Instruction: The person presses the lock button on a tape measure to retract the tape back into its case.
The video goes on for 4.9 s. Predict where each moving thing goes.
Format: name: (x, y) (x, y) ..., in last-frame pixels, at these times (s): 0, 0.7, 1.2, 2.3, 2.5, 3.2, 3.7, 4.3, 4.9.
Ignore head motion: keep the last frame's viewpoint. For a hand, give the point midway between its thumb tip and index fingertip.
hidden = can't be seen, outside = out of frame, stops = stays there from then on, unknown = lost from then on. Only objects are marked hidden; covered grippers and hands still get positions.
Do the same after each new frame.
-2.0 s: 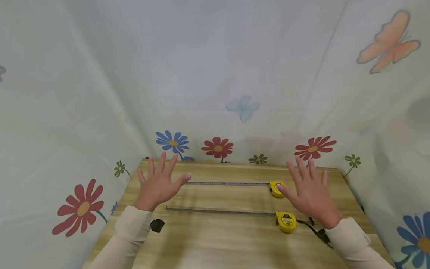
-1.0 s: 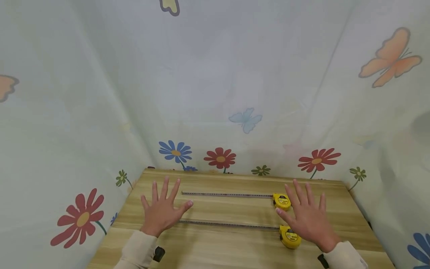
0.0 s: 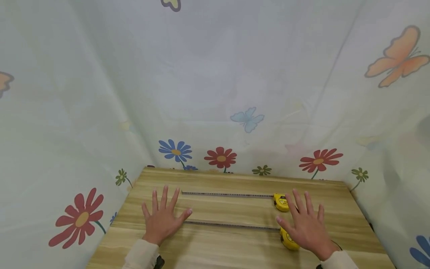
right hand: (276, 203) (278, 207) (279, 211) (275, 216) (275, 217) (272, 221) (271, 224) (271, 227) (273, 232)

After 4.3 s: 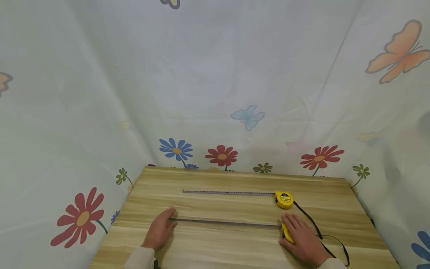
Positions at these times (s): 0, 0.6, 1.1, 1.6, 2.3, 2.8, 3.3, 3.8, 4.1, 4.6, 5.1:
yellow tape measure: (288, 234) (288, 234) (291, 233) (292, 228) (295, 220) (301, 216) (306, 211) (306, 208) (307, 206) (304, 205) (304, 205)
left hand: (173, 213) (168, 214) (168, 215) (161, 211) (153, 199) (151, 193) (150, 189) stops
right hand: (273, 225) (275, 229) (276, 228) (277, 224) (276, 217) (279, 214) (285, 213) stops

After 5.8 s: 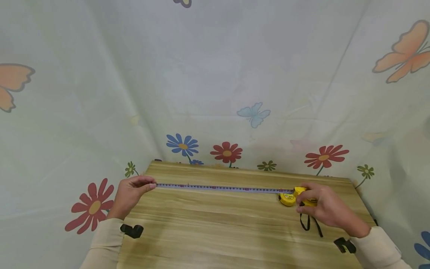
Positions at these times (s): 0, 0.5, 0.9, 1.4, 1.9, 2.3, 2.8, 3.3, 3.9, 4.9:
right hand: (289, 205) (288, 195) (289, 195) (288, 196) stops

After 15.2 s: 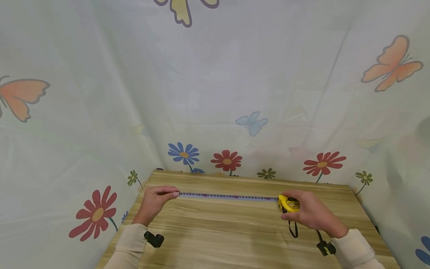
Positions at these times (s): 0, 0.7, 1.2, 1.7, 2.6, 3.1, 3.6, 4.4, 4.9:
yellow tape measure: (289, 204) (287, 204) (286, 204) (285, 203) (283, 204) (282, 204) stops

